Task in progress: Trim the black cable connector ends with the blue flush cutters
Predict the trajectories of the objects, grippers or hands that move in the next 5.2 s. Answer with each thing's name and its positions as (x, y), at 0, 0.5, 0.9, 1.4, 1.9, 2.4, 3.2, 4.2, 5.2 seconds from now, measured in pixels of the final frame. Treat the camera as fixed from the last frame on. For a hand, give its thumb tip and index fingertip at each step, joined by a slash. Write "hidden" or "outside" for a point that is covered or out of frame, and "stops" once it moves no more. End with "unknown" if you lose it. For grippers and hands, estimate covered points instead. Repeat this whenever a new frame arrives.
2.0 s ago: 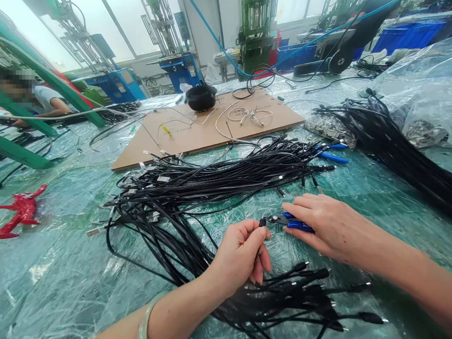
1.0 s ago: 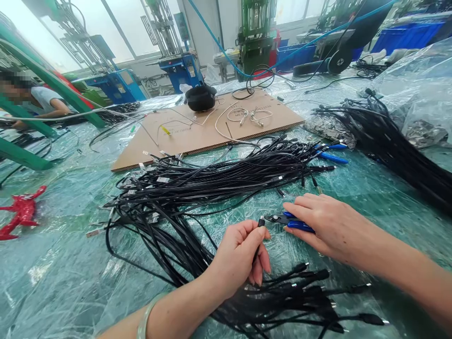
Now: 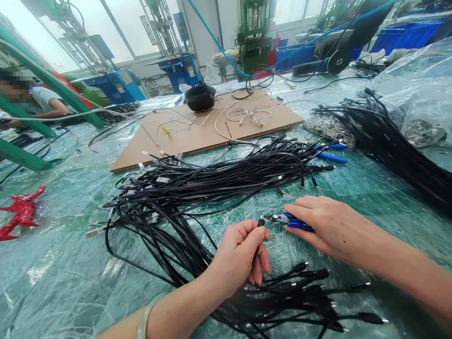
left hand: (268, 226)/(270, 240) (268, 227)/(270, 239) (267, 224)/(270, 238) (264, 224)/(268, 237) (263, 223)/(268, 236) (268, 225)/(265, 237) (270, 227)/(256, 240) stops
right hand: (290, 225)/(287, 218) (287, 227)/(285, 219) (287, 223)/(286, 216) (285, 225)/(281, 216) (283, 225)/(279, 217) (285, 226)/(282, 218) (286, 226)/(280, 216) (285, 227)/(281, 220) (284, 230)/(282, 226)

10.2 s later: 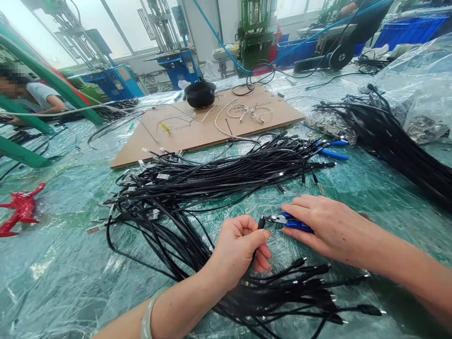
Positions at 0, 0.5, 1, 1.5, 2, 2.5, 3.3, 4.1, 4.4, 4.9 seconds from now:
left hand: (274, 230)/(260, 238) (275, 230)/(260, 239) (273, 227)/(259, 237) (273, 227)/(259, 237) (273, 226)/(259, 236) (271, 223)/(259, 237) stops

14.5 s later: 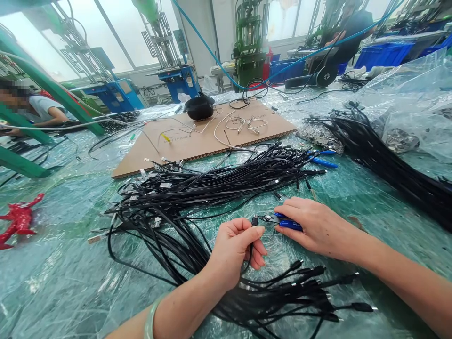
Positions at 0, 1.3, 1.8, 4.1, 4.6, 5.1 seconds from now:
black cable with connector: (254, 224) (255, 224) (255, 224) (267, 227) (266, 227) (256, 216)
left hand: (266, 226)/(253, 239) (267, 226)/(254, 240) (269, 227)/(254, 240) (272, 229)/(266, 245) (274, 231)/(272, 247) (259, 217)/(265, 229)

